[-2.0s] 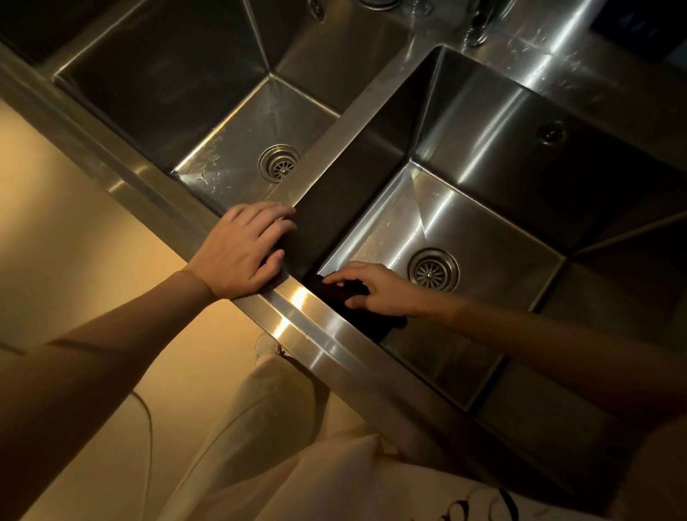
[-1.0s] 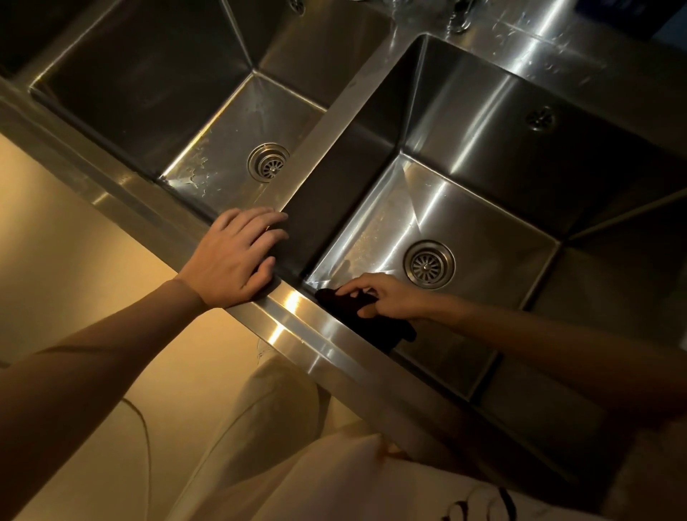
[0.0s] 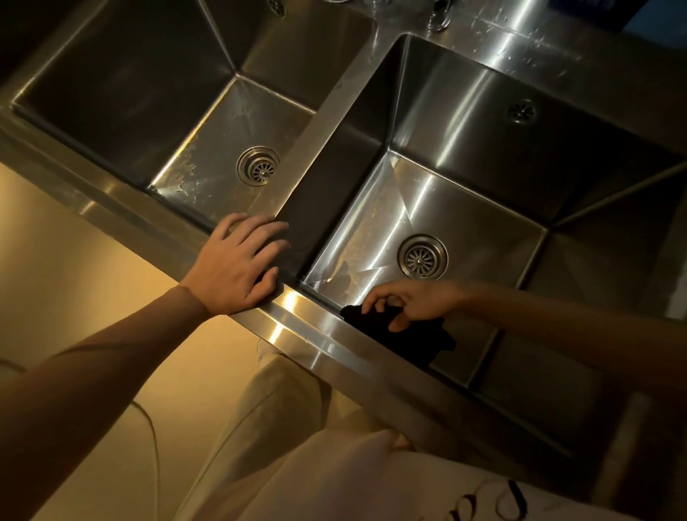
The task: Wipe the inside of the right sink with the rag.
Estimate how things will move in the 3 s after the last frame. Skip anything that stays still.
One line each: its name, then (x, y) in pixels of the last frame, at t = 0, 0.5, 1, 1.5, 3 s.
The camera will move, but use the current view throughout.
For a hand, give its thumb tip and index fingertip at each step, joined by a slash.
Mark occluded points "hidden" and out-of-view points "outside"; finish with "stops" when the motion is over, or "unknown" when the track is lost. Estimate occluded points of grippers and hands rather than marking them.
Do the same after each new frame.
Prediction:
dark brown rag: (404, 335) (406, 343) (448, 359) (429, 357) (504, 397)
left hand: (281, 263)/(280, 244) (282, 266)/(283, 248) (288, 269)/(285, 252) (348, 298)/(342, 282) (347, 306)/(343, 292)
right hand: (394, 332)/(364, 315) (404, 338)/(377, 327) (436, 352)/(404, 340) (427, 345)/(403, 340) (492, 381)/(458, 375)

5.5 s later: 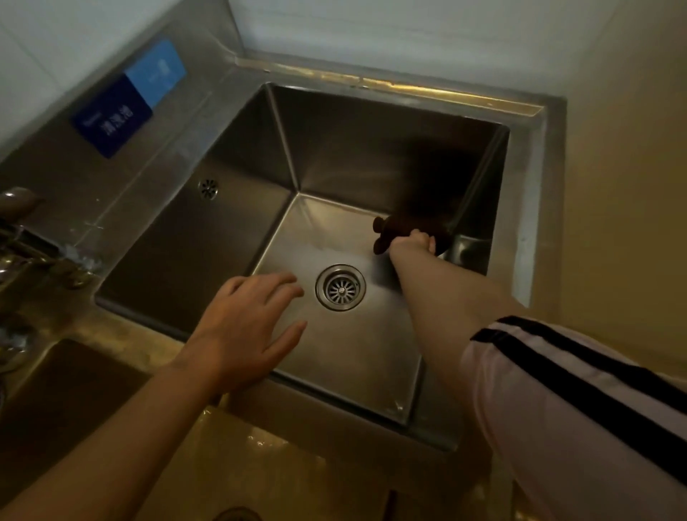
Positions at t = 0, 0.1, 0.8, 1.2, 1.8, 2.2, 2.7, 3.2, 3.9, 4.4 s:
dark brown rag: hidden hidden hidden (424, 184) (396, 244) (394, 242) (389, 237) (405, 204) (410, 202) (402, 199)
left hand: (304, 319)/(300, 294) (304, 323)/(301, 297) (303, 320)/(303, 299) (304, 325)/(303, 306) (304, 323)/(304, 304) (307, 317)/(304, 305) (307, 308)/(306, 307) (305, 316)/(303, 306) (303, 317)/(303, 305) (300, 314)/(298, 298)

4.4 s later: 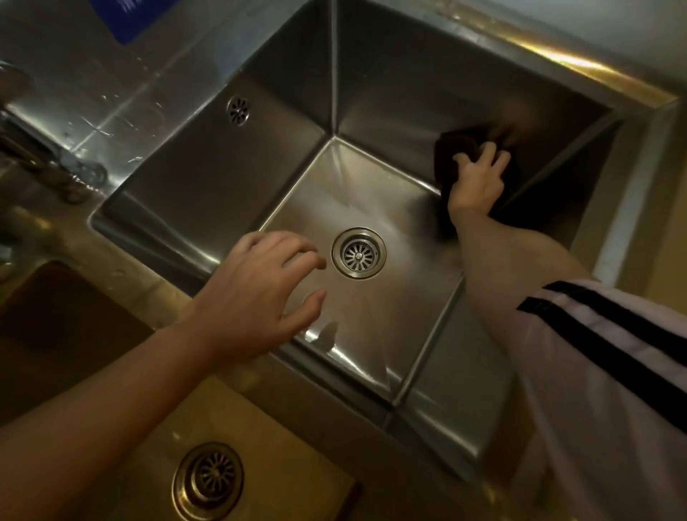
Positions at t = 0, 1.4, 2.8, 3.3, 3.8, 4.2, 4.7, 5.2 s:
dark brown rag: (453, 172) (439, 129) (418, 138) (398, 168) (416, 107) (382, 163) (395, 110) (379, 153)
left hand: (325, 291)/(324, 269) (327, 288)/(327, 263) (317, 269)/(321, 256) (319, 275)/(322, 263) (318, 279)/(318, 267) (314, 274)/(315, 264) stops
right hand: (464, 182)/(460, 166) (464, 132)/(451, 102) (441, 138)/(422, 112) (407, 166)/(393, 157) (444, 104)/(420, 68) (391, 153)/(375, 145) (402, 98)/(383, 73) (380, 138)/(365, 130)

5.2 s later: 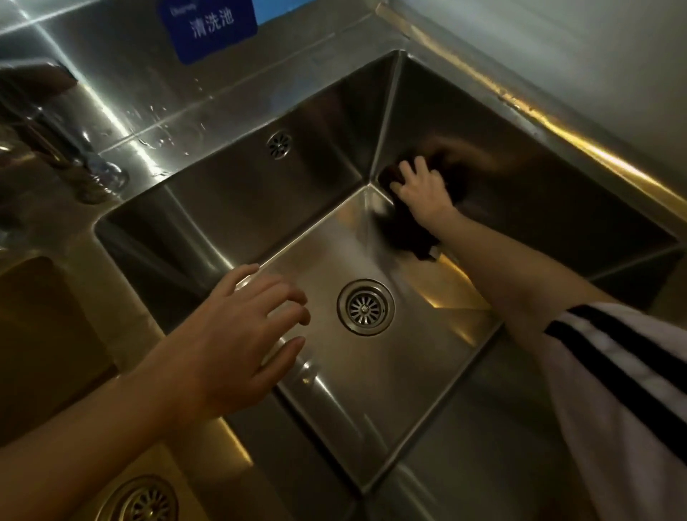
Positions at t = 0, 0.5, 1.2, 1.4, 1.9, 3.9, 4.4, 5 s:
dark brown rag: (411, 213) (419, 178) (388, 200) (389, 193) (399, 149) hidden hidden (415, 380)
left hand: (302, 342)/(308, 328) (296, 345)/(309, 330) (295, 346)/(307, 331) (299, 347)/(309, 333) (300, 350)/(308, 343) (299, 350)/(305, 330) (300, 344)/(310, 307) (296, 335)/(311, 288)
right hand: (415, 198)/(403, 186) (427, 154)/(413, 130) (385, 195)/(376, 183) (391, 170)/(377, 150) (392, 108)/(387, 101) unknown

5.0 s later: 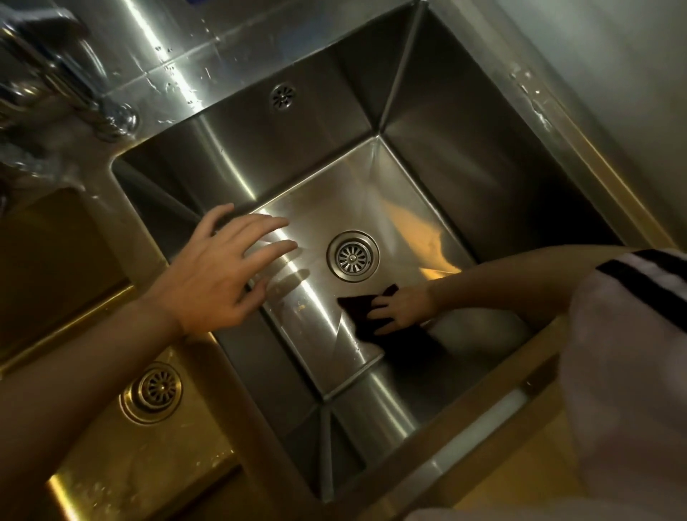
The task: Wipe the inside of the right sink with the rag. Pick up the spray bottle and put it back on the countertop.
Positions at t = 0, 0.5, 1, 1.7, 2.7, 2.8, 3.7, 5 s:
dark brown rag: (381, 324) (331, 332) (271, 230) (384, 199) (309, 239) (340, 225) (312, 234) (290, 391)
left hand: (273, 280)/(291, 243) (262, 268)/(271, 215) (265, 273)/(276, 237) (267, 275)/(279, 241) (266, 272)/(274, 243) (267, 273)/(273, 243) (269, 276)/(278, 241) (152, 437)/(148, 359)
right hand: (403, 318)/(382, 323) (331, 329)/(316, 336) (267, 230)/(248, 224) (415, 210)/(391, 192) (322, 234)/(304, 224) (360, 227)/(341, 211) (329, 242)/(314, 216) (304, 411)/(309, 345)

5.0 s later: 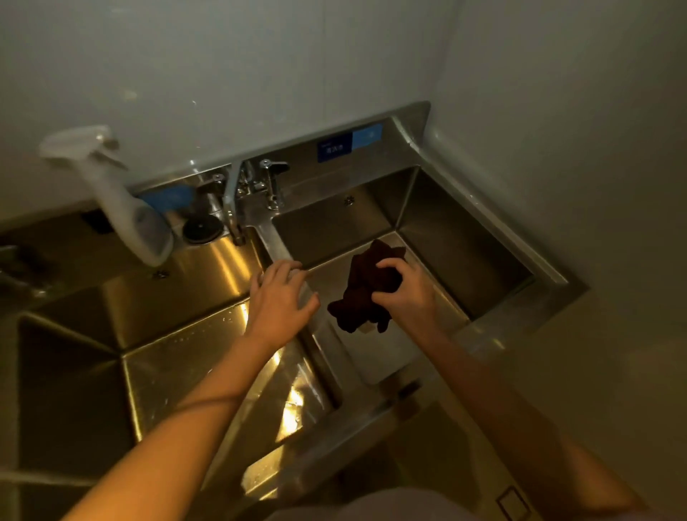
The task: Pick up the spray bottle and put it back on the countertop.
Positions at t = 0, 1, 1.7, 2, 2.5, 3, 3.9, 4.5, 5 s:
dark brown rag: (367, 286) (155, 269) (158, 238) (171, 240) (173, 238) (169, 254) (36, 306) outside hidden
white spray bottle: (118, 204) (118, 204) (118, 204) (119, 197) (121, 192) (96, 192) outside hidden hidden
left hand: (316, 292)/(308, 275) (103, 264)/(80, 228) (139, 227)/(85, 198) (156, 229)/(90, 189) (148, 215)/(107, 193) (128, 222)/(72, 186) outside unknown
right hand: (372, 295)/(377, 264) (170, 273)/(154, 223) (171, 240)/(157, 198) (184, 243)/(170, 205) (187, 241)/(174, 204) (181, 259)/(166, 218) (55, 301)/(0, 250) outside unknown

